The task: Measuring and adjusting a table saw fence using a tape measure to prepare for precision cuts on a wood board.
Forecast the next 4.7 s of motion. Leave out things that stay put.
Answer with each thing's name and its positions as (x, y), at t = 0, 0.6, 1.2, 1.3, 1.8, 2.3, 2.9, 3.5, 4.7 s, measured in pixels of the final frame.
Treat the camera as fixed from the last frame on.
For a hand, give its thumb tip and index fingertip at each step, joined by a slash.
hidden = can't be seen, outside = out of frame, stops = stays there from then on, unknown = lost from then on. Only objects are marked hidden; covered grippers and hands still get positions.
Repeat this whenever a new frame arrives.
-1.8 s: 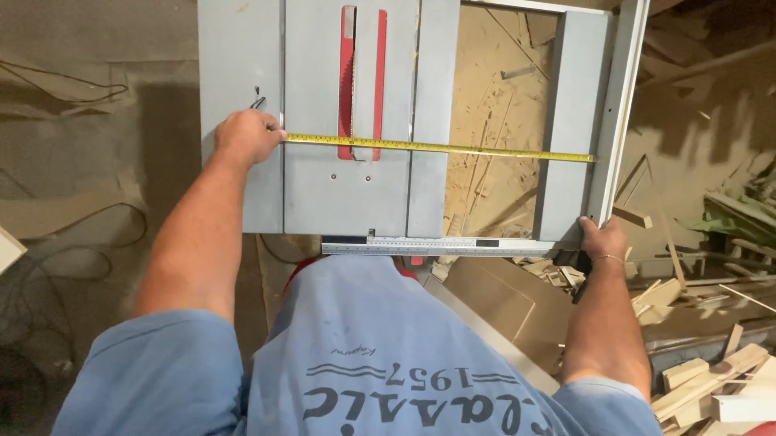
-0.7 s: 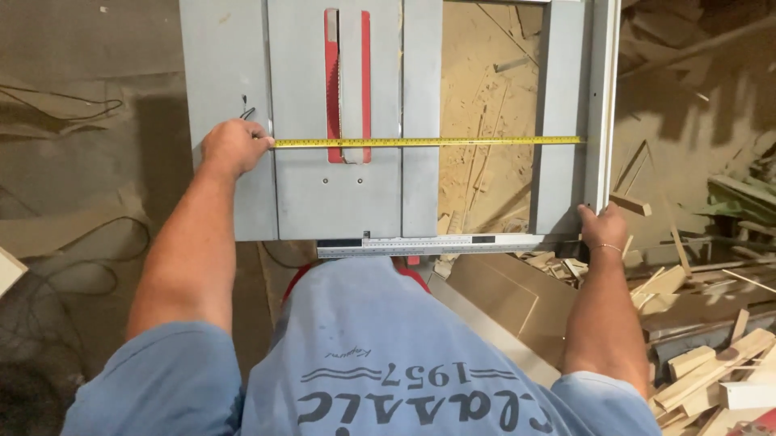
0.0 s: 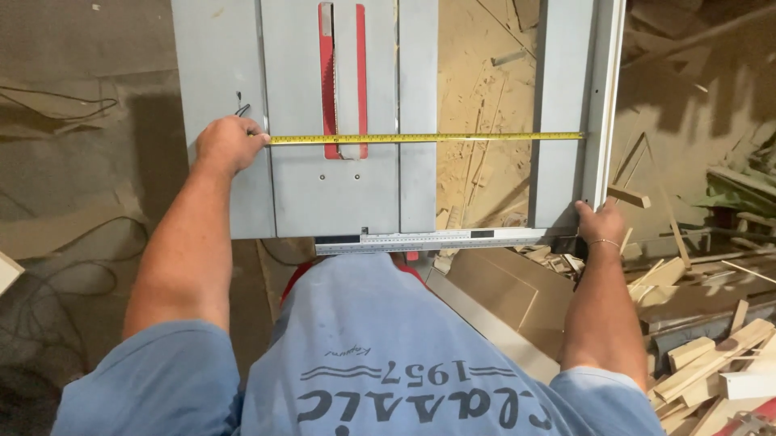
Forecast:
yellow and black tape measure: (249, 136) (248, 136) (246, 137) (247, 137) (230, 148) (186, 191) (203, 188) (220, 190) (235, 193)
aluminum table saw fence with black locking handle: (603, 99) (603, 102) (602, 100) (597, 101) (594, 98) (588, 110) (586, 131) (586, 125) (593, 112)
left hand: (265, 141)/(262, 142) (265, 140)/(262, 140) (263, 140)/(259, 139) (264, 139)/(259, 140) (247, 149)/(246, 151) (208, 190)/(203, 189) (222, 191)/(215, 182) (243, 190)/(219, 170) (467, 171)/(469, 145)
right hand: (580, 205)/(598, 209) (578, 204)/(594, 210) (580, 202)/(594, 205) (576, 202)/(592, 206) (575, 203)/(590, 205) (564, 211)/(581, 218) (549, 258)/(559, 257) (531, 286)/(534, 284) (563, 219)/(580, 203)

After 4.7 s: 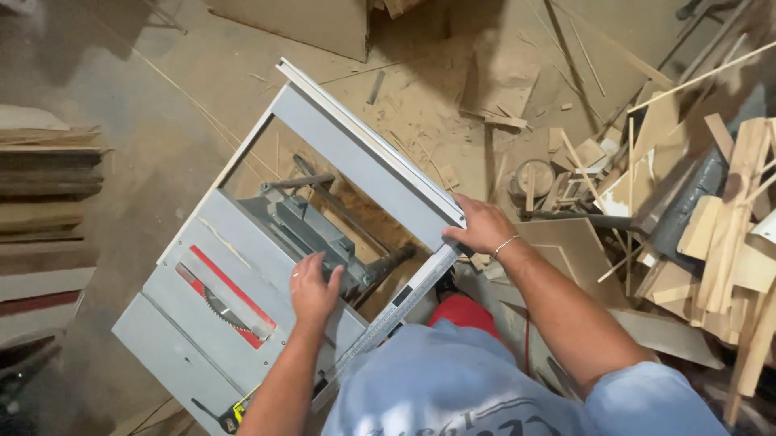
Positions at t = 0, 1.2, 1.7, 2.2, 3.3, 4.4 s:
aluminum table saw fence with black locking handle: (373, 145) (463, 173) (463, 173) (463, 173) (384, 140) (383, 147)
left hand: (341, 272)/(323, 255) (320, 418)/(302, 390) (320, 416)/(304, 387) (314, 416)/(300, 387) (331, 400)/(298, 367) (357, 307)/(332, 287)
right hand: (442, 232)/(455, 197) (370, 316)/(364, 319) (403, 314)/(391, 316) (381, 309)/(382, 309) (461, 210)/(470, 205) (482, 241)/(491, 219)

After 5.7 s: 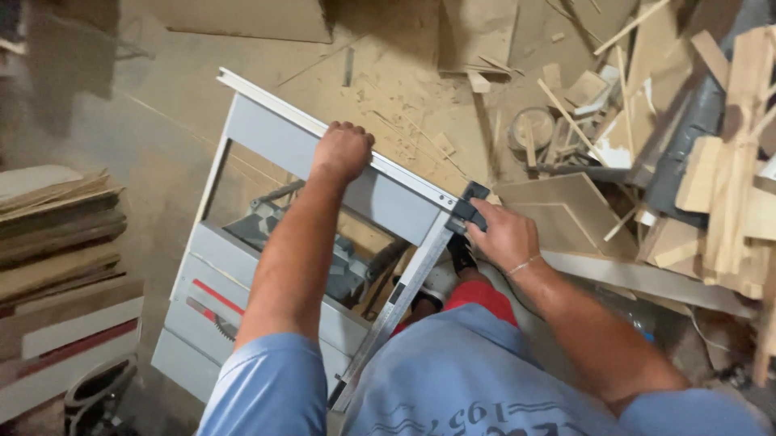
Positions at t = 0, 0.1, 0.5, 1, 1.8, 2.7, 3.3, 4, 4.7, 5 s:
yellow and black tape measure: (265, 425) (265, 425) (265, 425) (265, 425) (265, 425) (265, 425) (277, 416) (325, 419) (295, 409) (276, 410)
aluminum table saw fence with black locking handle: (343, 139) (342, 141) (344, 140) (339, 137) (324, 133) (317, 131) (326, 149) stops
left hand: (368, 149)/(368, 150) (371, 149)/(369, 148) (377, 154)/(372, 151) (377, 157)/(371, 153) (393, 247)/(390, 218) outside (286, 429)/(253, 419) (323, 434)/(321, 412) (287, 415)/(296, 402) (271, 413)/(278, 401)
right hand: (470, 227)/(473, 201) (472, 226)/(473, 201) (528, 187)/(503, 204) (525, 177)/(495, 202) (410, 197)/(417, 173) (388, 193)/(416, 181) outside/(300, 415) (310, 401)/(320, 393) (337, 306)/(343, 306) (337, 262)/(341, 263)

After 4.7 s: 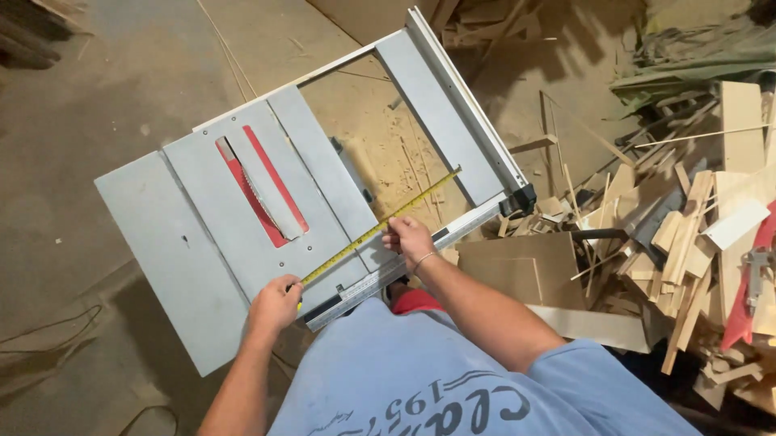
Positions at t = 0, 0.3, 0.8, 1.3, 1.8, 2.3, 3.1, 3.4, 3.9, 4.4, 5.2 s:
yellow and black tape measure: (292, 294) (268, 288) (226, 276) (230, 272) (234, 268) (234, 267) (232, 267) stops
left hand: (301, 286)/(304, 284) (279, 279)/(281, 277) (232, 261)/(233, 262) (235, 258)/(240, 258) (239, 251)/(233, 246) (238, 253)/(230, 253) (236, 259)/(231, 259) (238, 256)/(231, 256) (239, 256)/(231, 257) (240, 253)/(235, 254) (238, 259)/(238, 266)
right hand: (389, 218)/(391, 223) (403, 187)/(403, 191) (408, 163)/(408, 165) (403, 216)/(408, 213) (410, 257)/(413, 241) (415, 263)/(414, 244) (415, 264)/(415, 244) (413, 264)/(414, 245) (414, 264)/(415, 244) (412, 263)/(413, 243) (407, 265)/(413, 241)

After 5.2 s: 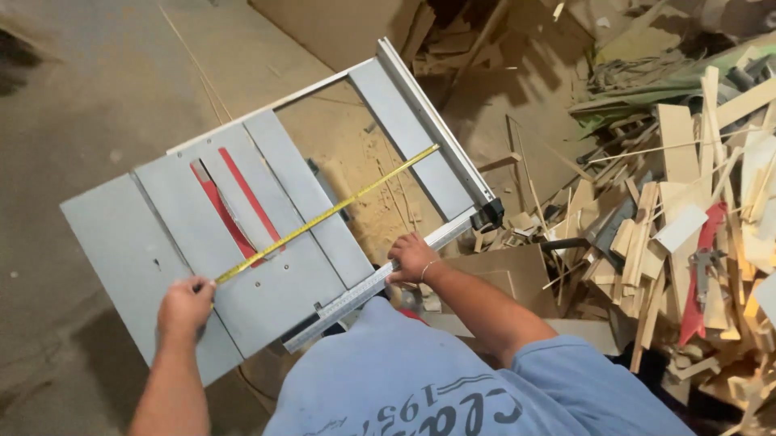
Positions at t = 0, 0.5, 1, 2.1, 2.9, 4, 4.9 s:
yellow and black tape measure: (200, 292) (211, 318) (225, 309) hidden hidden hidden hidden
aluminum table saw fence with black locking handle: (435, 121) (435, 121) (428, 121) (419, 129) (428, 126) (420, 127) (427, 122)
left hand: (212, 284)/(212, 290) (215, 311)/(213, 307) (232, 305)/(228, 305) (452, 175)/(456, 169) (458, 170)/(456, 175) (449, 165)/(447, 168) (452, 162)/(448, 166)
right hand: (384, 283)/(389, 259) (489, 217)/(506, 216) (495, 214)/(494, 224) (480, 225)/(479, 232) (495, 219)/(500, 237) (464, 197)/(465, 191) (470, 193)/(470, 191)

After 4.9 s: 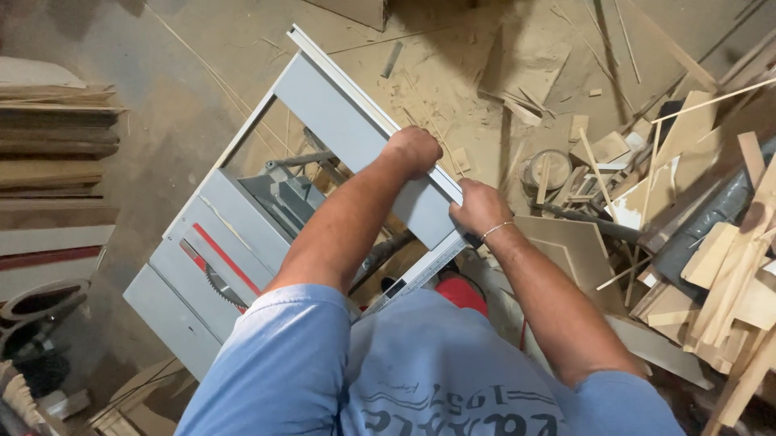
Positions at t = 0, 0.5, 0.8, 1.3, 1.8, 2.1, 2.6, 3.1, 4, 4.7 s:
yellow and black tape measure: hidden hidden hidden hidden hidden hidden (249, 367) (249, 367) (268, 353) (248, 350)
left hand: (426, 161)/(427, 164) (426, 162)/(428, 164) (426, 159)/(428, 163) (426, 156)/(428, 162) (425, 161)/(427, 164) (424, 162)/(427, 165) (436, 160)/(447, 145) (290, 354)/(274, 336) (272, 357)/(268, 347) (243, 355)/(252, 347)
right hand: (452, 204)/(460, 193) (471, 197)/(484, 181) (534, 221)/(513, 238) (552, 212)/(517, 237) (537, 190)/(499, 211) (524, 193)/(493, 210) (549, 191)/(537, 193) (405, 255)/(408, 251) (280, 333)/(283, 327) (303, 262)/(313, 269)

